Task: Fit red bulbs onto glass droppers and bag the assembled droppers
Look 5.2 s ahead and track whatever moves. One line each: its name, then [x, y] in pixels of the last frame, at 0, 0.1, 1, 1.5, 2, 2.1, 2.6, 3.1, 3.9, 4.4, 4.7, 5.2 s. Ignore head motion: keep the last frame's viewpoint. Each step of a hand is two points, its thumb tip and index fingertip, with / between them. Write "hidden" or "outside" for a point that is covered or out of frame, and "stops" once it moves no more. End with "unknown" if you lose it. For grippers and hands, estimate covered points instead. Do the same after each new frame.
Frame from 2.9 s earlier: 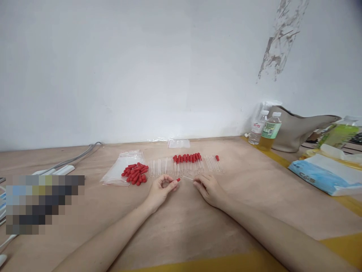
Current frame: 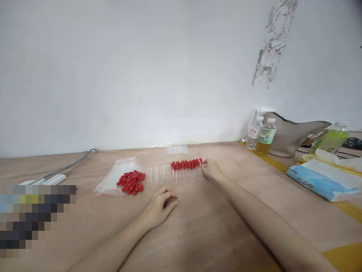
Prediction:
red rubber bulb: hidden hidden hidden hidden hidden [133, 173] [172, 191] [174, 192] [175, 206] [175, 209] [176, 208] [188, 178]
glass dropper tube: hidden hidden hidden [190, 183] [191, 185] [191, 187] [188, 189] [185, 193] [186, 202] [187, 206] [186, 206] [197, 182]
left hand: [176, 202]/[179, 199] [176, 202]/[179, 200] [176, 202]/[179, 200] [137, 167]/[136, 169] unknown
right hand: [202, 165]/[202, 166] [202, 167]/[201, 167] [204, 169]/[206, 170] [198, 187]/[196, 186] [198, 194]/[193, 189] [198, 195]/[192, 191] [196, 192]/[190, 190] [193, 197]/[186, 194] [195, 201]/[186, 200] [191, 205]/[193, 212] [189, 205]/[191, 216] [199, 185]/[199, 190]

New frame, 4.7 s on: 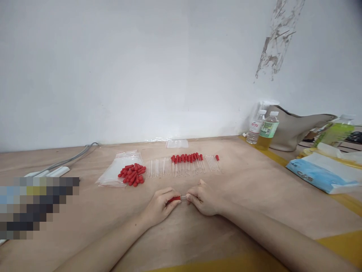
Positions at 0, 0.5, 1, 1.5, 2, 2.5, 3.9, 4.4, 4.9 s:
red rubber bulb: [175, 198] [187, 170] [203, 158] stops
glass dropper tube: [184, 197] [196, 175] [200, 170] [203, 165] stops
red rubber bulb: hidden hidden hidden hidden hidden hidden [169, 186] [169, 186] [170, 195]
glass dropper tube: hidden hidden hidden hidden [207, 159] [199, 172] [188, 182] [181, 187] [182, 192]
left hand: [179, 200]/[183, 200] [174, 193]/[177, 186] [174, 195]/[171, 191] [174, 195]/[172, 197] [175, 195]/[173, 199] [137, 160]/[132, 161] [175, 189]/[173, 189] [175, 189]/[176, 190] [177, 196]/[179, 198]
right hand: [188, 196]/[189, 206] [198, 177]/[198, 182] [202, 159]/[200, 157] [209, 162]/[210, 164] [206, 159]/[208, 164] [202, 178]/[199, 173] [196, 184]/[191, 184] [188, 190]/[186, 191] [189, 191]/[186, 193]

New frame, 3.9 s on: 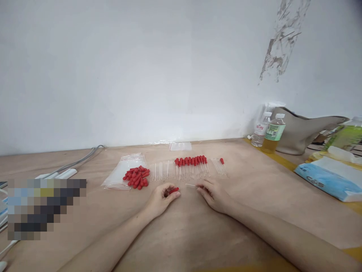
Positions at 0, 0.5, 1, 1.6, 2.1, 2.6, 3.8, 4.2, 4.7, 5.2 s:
red rubber bulb: [174, 190] [173, 190] [175, 199] [174, 201] [194, 163] [189, 159] stops
glass dropper tube: [192, 185] [186, 190] [187, 196] [186, 199] [201, 168] hidden hidden hidden hidden hidden
glass dropper tube: hidden hidden hidden hidden hidden hidden [209, 163] [201, 173] [195, 178] [186, 184]
left hand: [179, 193]/[178, 192] [179, 193]/[180, 193] [181, 199]/[183, 201] [181, 201]/[182, 203] [175, 198]/[176, 189] [175, 198]/[177, 194] [171, 189]/[169, 195] [149, 179]/[150, 179] [145, 179]/[153, 173] [176, 187]/[179, 185]
right hand: [201, 188]/[196, 188] [193, 194]/[191, 194] [193, 194]/[190, 196] [190, 197]/[192, 203] [199, 170]/[201, 176] [191, 162]/[192, 165] [209, 165]/[211, 169] [204, 175]/[201, 172] [202, 182]/[198, 181] [194, 187]/[192, 188]

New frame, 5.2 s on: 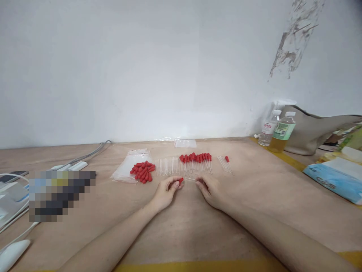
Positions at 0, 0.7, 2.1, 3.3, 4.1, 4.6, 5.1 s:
red rubber bulb: [180, 181] [180, 184] [214, 155] stops
glass dropper tube: [191, 179] [190, 186] [218, 163] [216, 167] stops
glass dropper tube: hidden hidden hidden [200, 175] [199, 178] [198, 177] [194, 183]
left hand: [181, 182]/[183, 180] [183, 186]/[185, 186] [181, 191]/[184, 186] unknown
right hand: [199, 183]/[197, 184] [195, 188]/[196, 192] [216, 160]/[217, 160] [207, 176]/[206, 178] [206, 183]/[200, 181] [205, 181]/[200, 178] [202, 185]/[198, 185]

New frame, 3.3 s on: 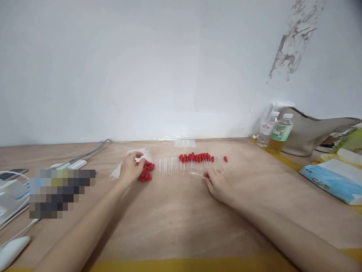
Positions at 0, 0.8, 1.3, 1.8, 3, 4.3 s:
red rubber bulb: hidden hidden [182, 180] [183, 182] [183, 193] hidden
glass dropper tube: [199, 175] [198, 177] [198, 176] [193, 182] [192, 191] hidden
right hand: [206, 176]/[205, 178] [204, 183]/[199, 181] [204, 181]/[198, 177] [200, 184]/[196, 185] [196, 190]/[197, 196] unknown

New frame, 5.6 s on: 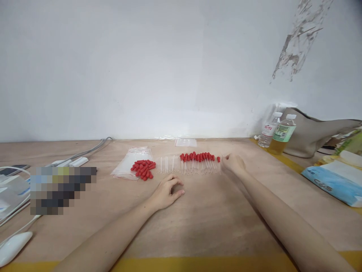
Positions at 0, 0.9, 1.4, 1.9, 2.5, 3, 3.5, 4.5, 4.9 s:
red rubber bulb: hidden hidden hidden hidden hidden [155, 149] [185, 175] [188, 186] [185, 188]
glass dropper tube: hidden [237, 153] [236, 153] [234, 154] [205, 173] [200, 172] [198, 176] [196, 186] [196, 187]
glass dropper with red bulb: hidden [234, 162] [225, 161] stops
left hand: [183, 191]/[184, 186] [183, 191]/[184, 187] [183, 191]/[185, 187] [179, 183]/[179, 183] [150, 160]/[154, 162] [156, 151]/[156, 152] [185, 177]/[181, 177] [191, 187]/[193, 188] [191, 191]/[192, 191]
right hand: [223, 159]/[225, 162] [234, 156]/[232, 159] unknown

